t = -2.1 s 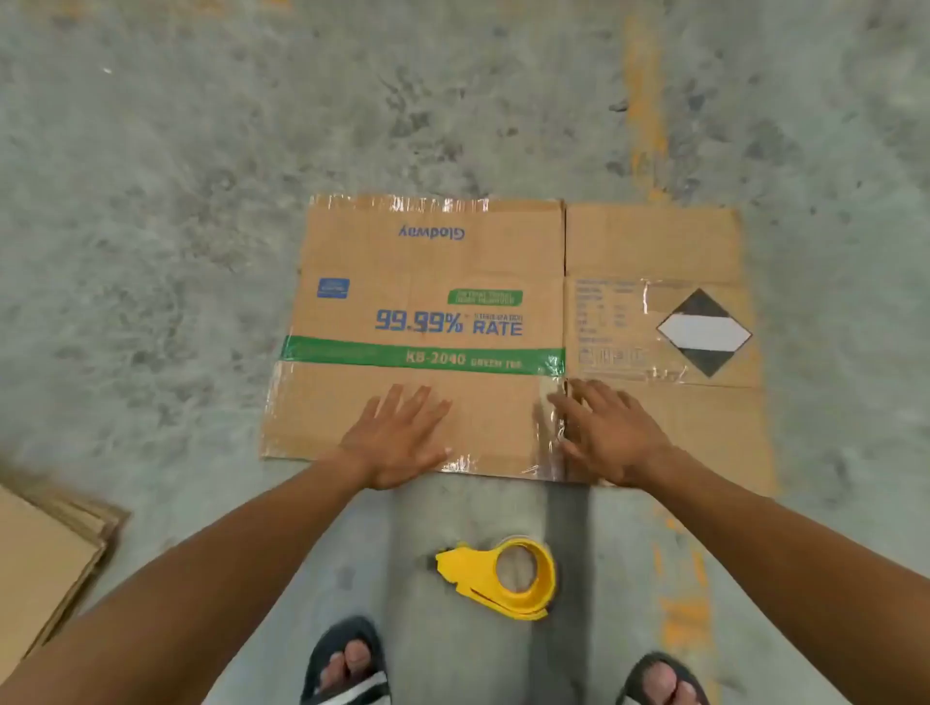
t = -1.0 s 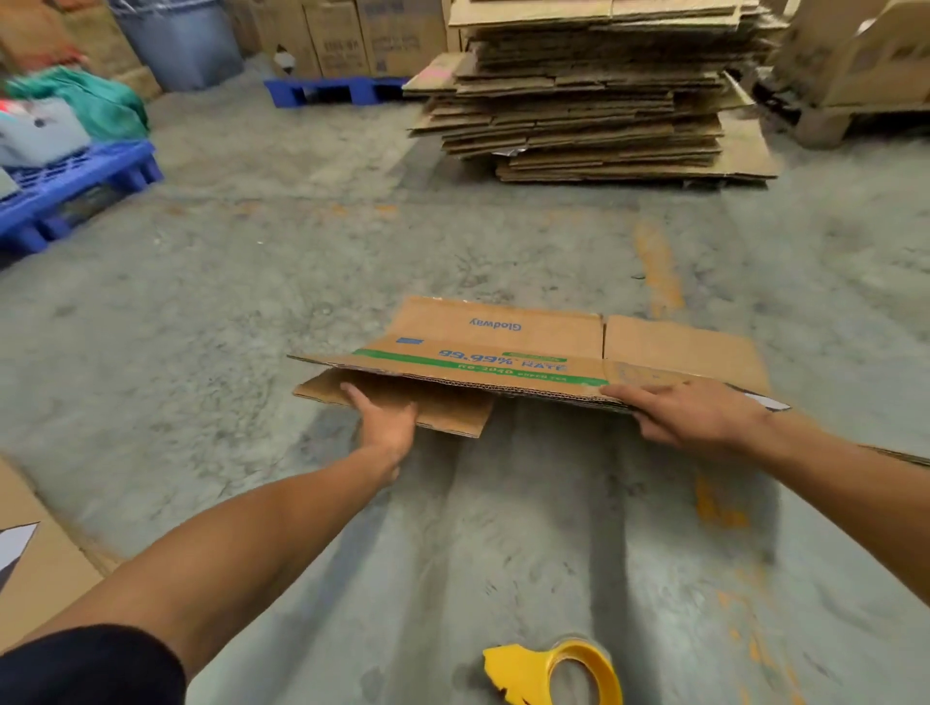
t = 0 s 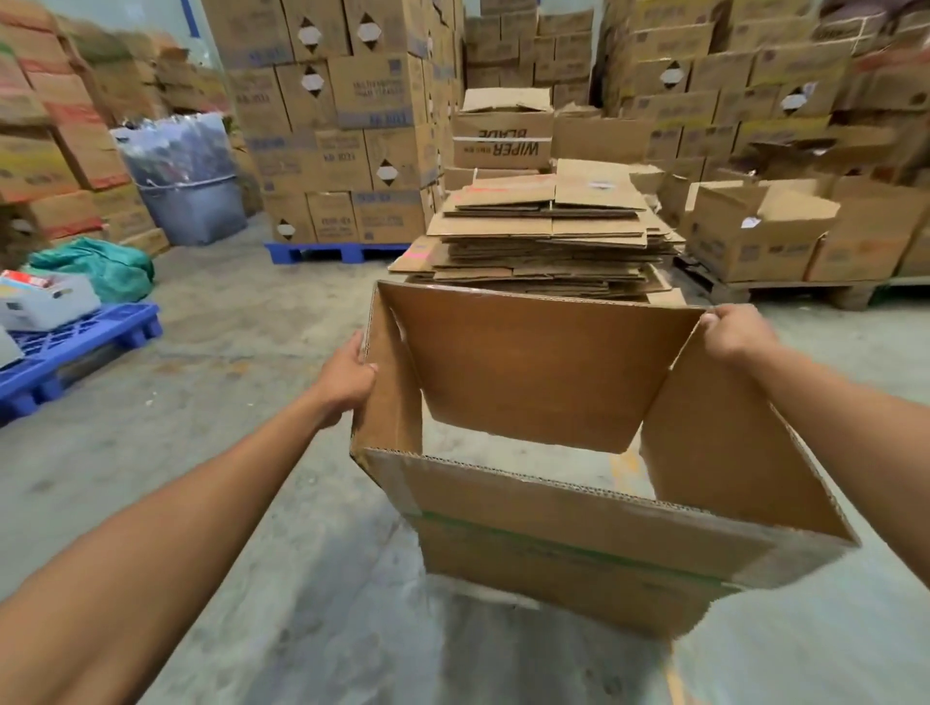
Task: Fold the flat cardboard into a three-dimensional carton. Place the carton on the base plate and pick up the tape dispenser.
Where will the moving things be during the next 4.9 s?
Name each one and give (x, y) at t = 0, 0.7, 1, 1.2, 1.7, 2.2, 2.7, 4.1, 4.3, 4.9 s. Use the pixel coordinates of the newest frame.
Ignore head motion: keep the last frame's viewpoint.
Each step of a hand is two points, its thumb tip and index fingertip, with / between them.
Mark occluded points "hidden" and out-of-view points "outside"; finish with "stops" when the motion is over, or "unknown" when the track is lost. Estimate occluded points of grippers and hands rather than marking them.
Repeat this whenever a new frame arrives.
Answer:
brown cardboard carton with green stripe: (559, 465) (551, 539) (555, 547) (557, 543) (559, 562) (559, 598) (561, 609) (516, 591) (481, 599) (527, 624)
left hand: (377, 371)/(375, 332) (393, 419)/(374, 375) (403, 419)/(386, 375) (419, 421)/(391, 380) (496, 483)/(476, 414) (456, 565)/(459, 544) (495, 465)/(478, 483) (422, 501)/(414, 466) (381, 518)/(373, 479) (438, 536)/(426, 488)
right hand: (706, 315)/(702, 326) (684, 423)/(682, 377) (690, 440)/(678, 409) (681, 427)/(685, 384) (593, 446)/(612, 426) (595, 490)/(615, 510) (559, 459)/(590, 490) (626, 511)/(650, 484) (587, 520)/(609, 490) (658, 544)/(673, 517)

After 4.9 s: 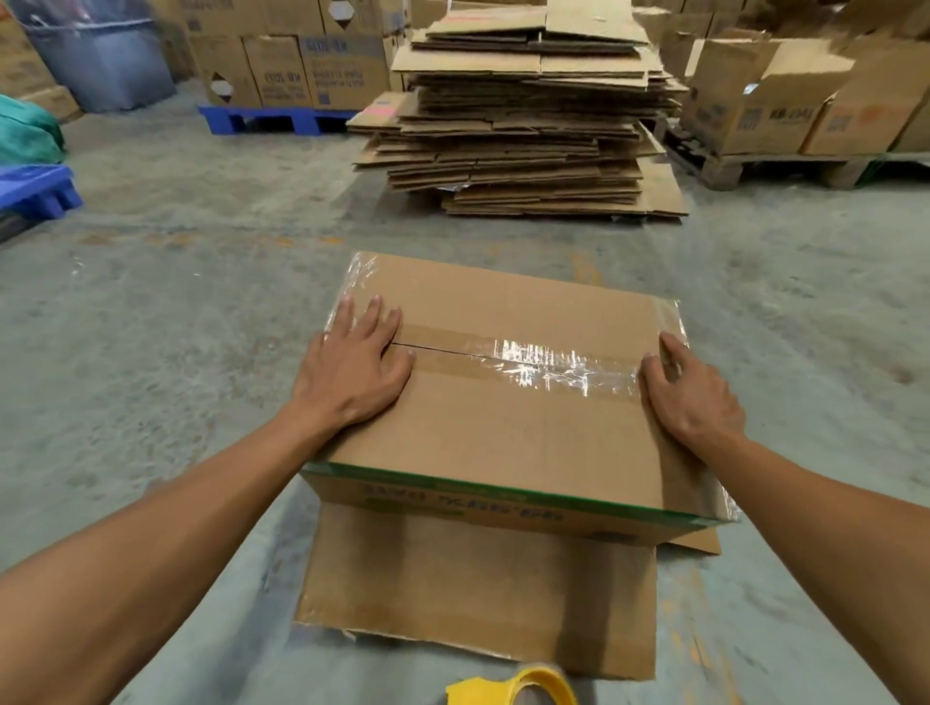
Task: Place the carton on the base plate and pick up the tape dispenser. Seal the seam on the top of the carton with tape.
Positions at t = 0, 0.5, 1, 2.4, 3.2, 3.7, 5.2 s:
brown cardboard carton with green stripe: (509, 429) (583, 476) (545, 483) stops
yellow tape dispenser: (516, 689) (516, 689) (516, 689) outside (469, 694) (588, 396) (499, 403)
left hand: (410, 350)/(396, 306) (482, 424)/(471, 382) (454, 428)/(446, 390) (454, 451)/(436, 404) (447, 447)/(436, 402) (463, 342)/(482, 380) (371, 372)/(368, 382)
right hand: (651, 356)/(666, 336) (705, 418)/(722, 391) (662, 423)/(679, 400) outside (484, 670)/(432, 621) (584, 345)/(541, 331) (485, 400)/(462, 370)

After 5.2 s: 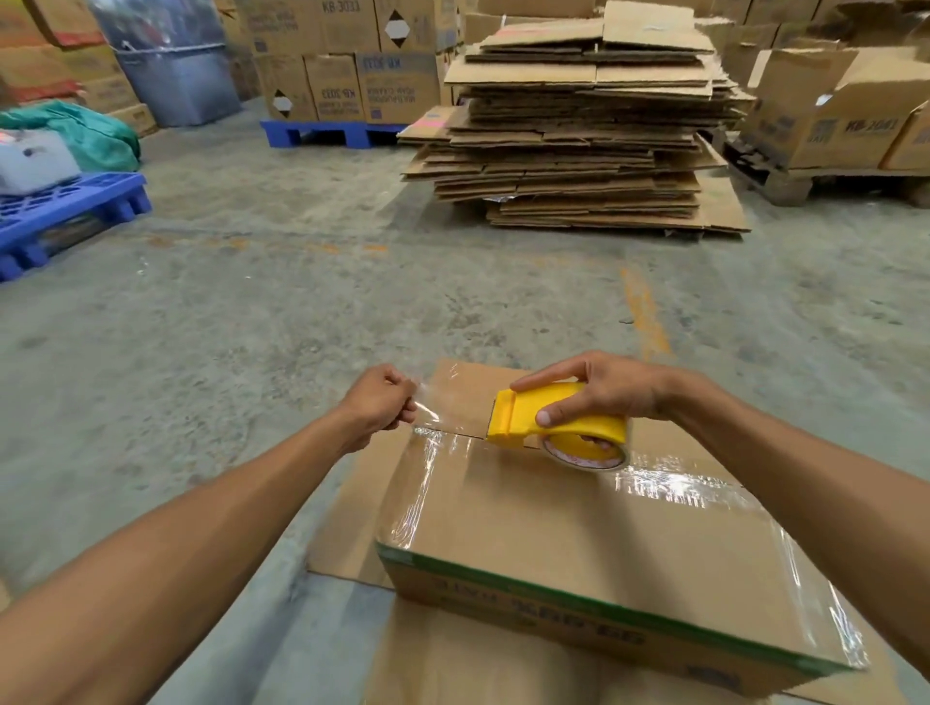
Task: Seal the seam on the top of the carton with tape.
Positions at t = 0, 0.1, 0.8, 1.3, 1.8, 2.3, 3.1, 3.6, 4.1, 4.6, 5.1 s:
brown cardboard carton with green stripe: (596, 523) (596, 523) (596, 523) (598, 510) (601, 521) (595, 516) (582, 514) (580, 512) (580, 513) (587, 508) (563, 502)
yellow tape dispenser: (562, 422) (547, 416) (527, 426) (529, 427) (592, 440) (730, 466) (739, 472) outside outside outside outside
left hand: (413, 379)/(410, 390) (404, 386)/(397, 399) (405, 423)/(405, 433) (428, 409)/(429, 369) (476, 471)/(463, 409) (491, 466)/(476, 407) (673, 506)/(636, 432) (674, 504)/(643, 434) (847, 561)/(781, 464) (840, 554)/(805, 477) (864, 570)/(808, 541)
right hand: (537, 416)/(511, 383) (522, 412)/(500, 382) (503, 423)/(480, 396) (497, 423)/(479, 397) (568, 453)/(533, 426) (698, 475)/(654, 442) (725, 483)/(669, 448) (914, 519)/(835, 477) (923, 534)/(846, 488) outside/(884, 508) outside/(924, 558)

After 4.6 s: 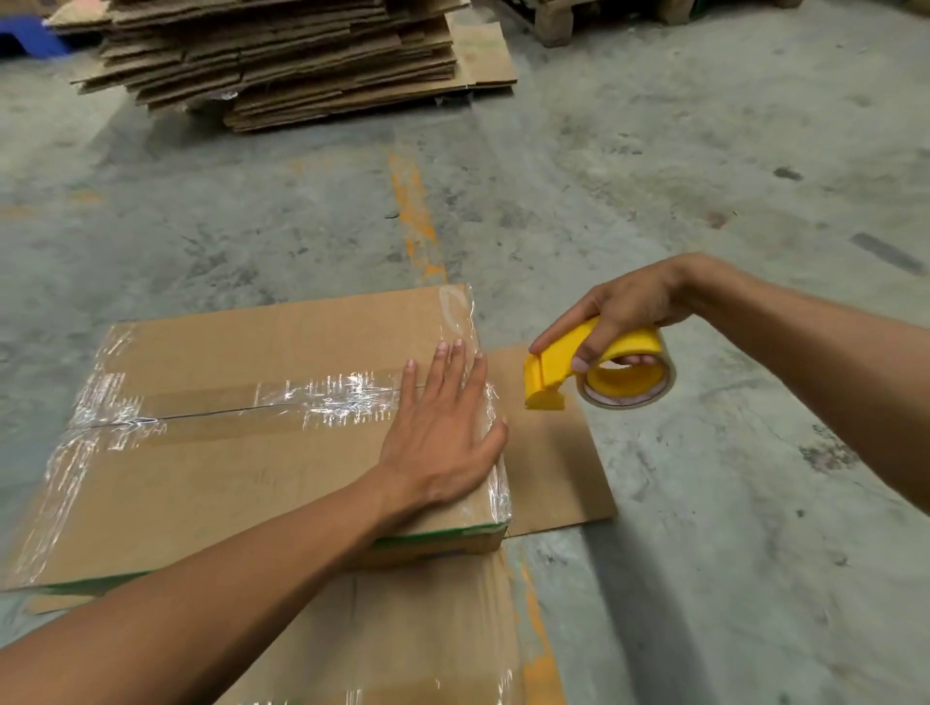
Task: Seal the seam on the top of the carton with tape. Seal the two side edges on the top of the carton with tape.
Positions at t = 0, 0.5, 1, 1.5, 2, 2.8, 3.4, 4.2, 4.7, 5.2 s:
brown cardboard carton with green stripe: (283, 451) (274, 449) (286, 447) (286, 447) (286, 447) (286, 447) (309, 432) (285, 436) (305, 459) (290, 459)
yellow tape dispenser: (602, 365) (644, 394) (473, 249) (375, 253) (411, 306) (455, 404) (452, 404) (461, 415) (480, 678) (516, 645)
left hand: (500, 413)/(477, 346) (515, 421)/(498, 404) (377, 294)/(395, 334) (306, 248)/(327, 273) (336, 305)/(331, 304) (454, 257)/(457, 265) (463, 275)/(469, 249) (468, 294)/(483, 277) (463, 295)/(484, 270) (467, 297)/(484, 268)
right hand: (576, 370)/(535, 355) (603, 402)/(575, 388) (442, 182)/(425, 179) (343, 164)/(332, 174) (385, 258)/(383, 227) (409, 362)/(455, 318) (406, 364)/(453, 324) (418, 373)/(465, 333) (441, 619)/(483, 543) (487, 572)/(504, 549)

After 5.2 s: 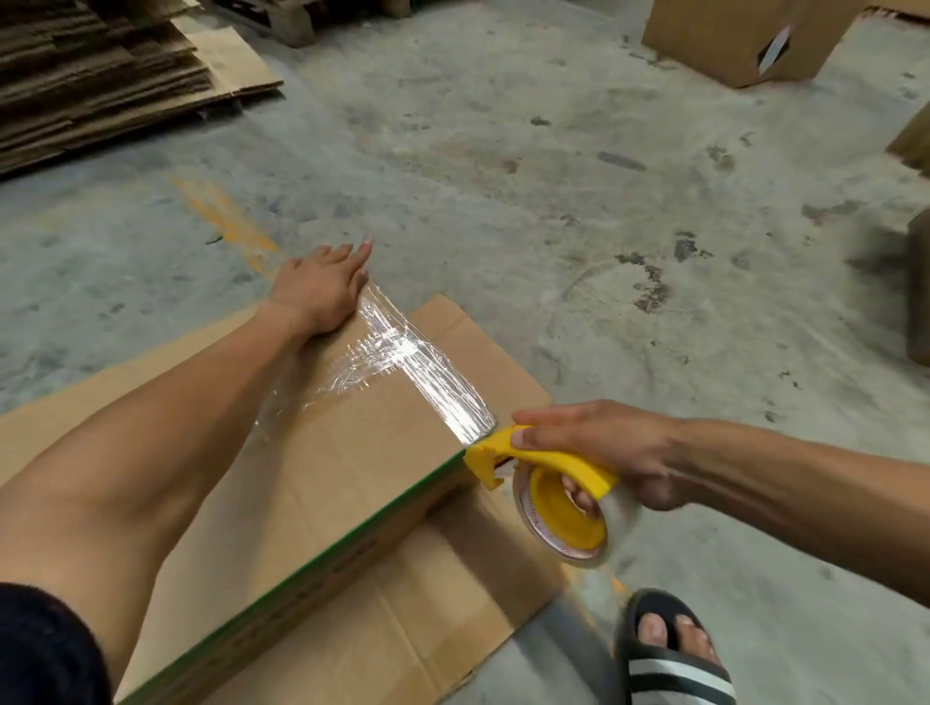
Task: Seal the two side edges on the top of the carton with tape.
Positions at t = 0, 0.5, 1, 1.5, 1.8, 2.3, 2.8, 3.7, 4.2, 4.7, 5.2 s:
brown cardboard carton with green stripe: (262, 487) (251, 477) (223, 485) (241, 488) (254, 500) (284, 482) (365, 381) (410, 333) stops
yellow tape dispenser: (557, 487) (600, 454) (579, 392) (473, 320) (334, 317) (178, 381) (245, 318) (523, 281) (518, 283) (498, 322) (395, 354)
left hand: (364, 270)/(364, 241) (490, 429)/(491, 382) (509, 397)/(480, 409) (357, 330)/(350, 290) (207, 430)/(205, 375) (106, 683)/(93, 575) (400, 453)/(357, 402) (404, 276)/(436, 304) (407, 284)/(424, 302) (291, 319)/(281, 321) (226, 337)/(221, 344)
right hand: (513, 447)/(509, 437) (556, 415)/(561, 404) (530, 357)/(538, 337) (429, 282)/(445, 252) (269, 282)/(290, 237) (87, 359)/(113, 301) (170, 290)/(181, 245) (506, 211)/(447, 226) (501, 215)/(443, 229) (476, 295)/(425, 274) (355, 337)/(328, 311)

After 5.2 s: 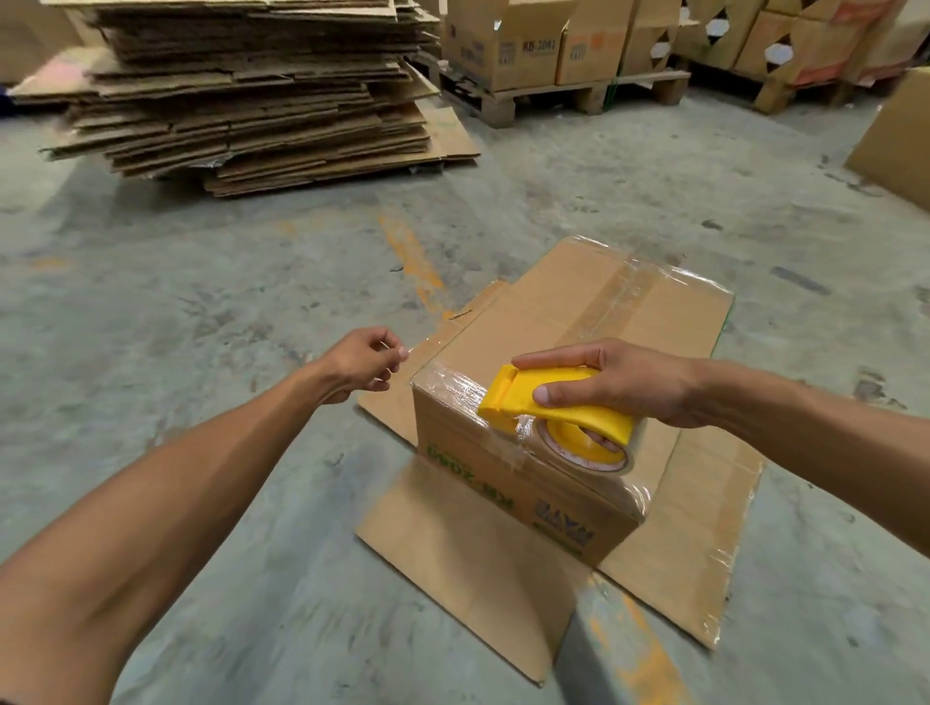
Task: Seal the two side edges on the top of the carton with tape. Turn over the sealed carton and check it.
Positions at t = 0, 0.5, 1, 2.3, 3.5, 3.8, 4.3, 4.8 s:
brown cardboard carton with green stripe: (574, 400) (574, 400) (568, 397) (587, 404) (486, 396) (479, 388) (474, 378) (476, 375)
yellow tape dispenser: (562, 416) (556, 428) (561, 432) (814, 670) (510, 698) (501, 703) (532, 630) hidden
left hand: (405, 354)/(401, 359) (415, 371)/(413, 377) (463, 393)/(488, 349) (497, 435)/(502, 369) (342, 459)/(376, 407) (340, 405)/(315, 372) (338, 349)/(296, 331) (337, 330)/(307, 319)
right hand: (535, 390)/(512, 361) (525, 409)/(503, 378) (529, 408)/(510, 380) (757, 638)/(724, 617) outside outside (512, 364)/(490, 345) (578, 310)/(600, 294)

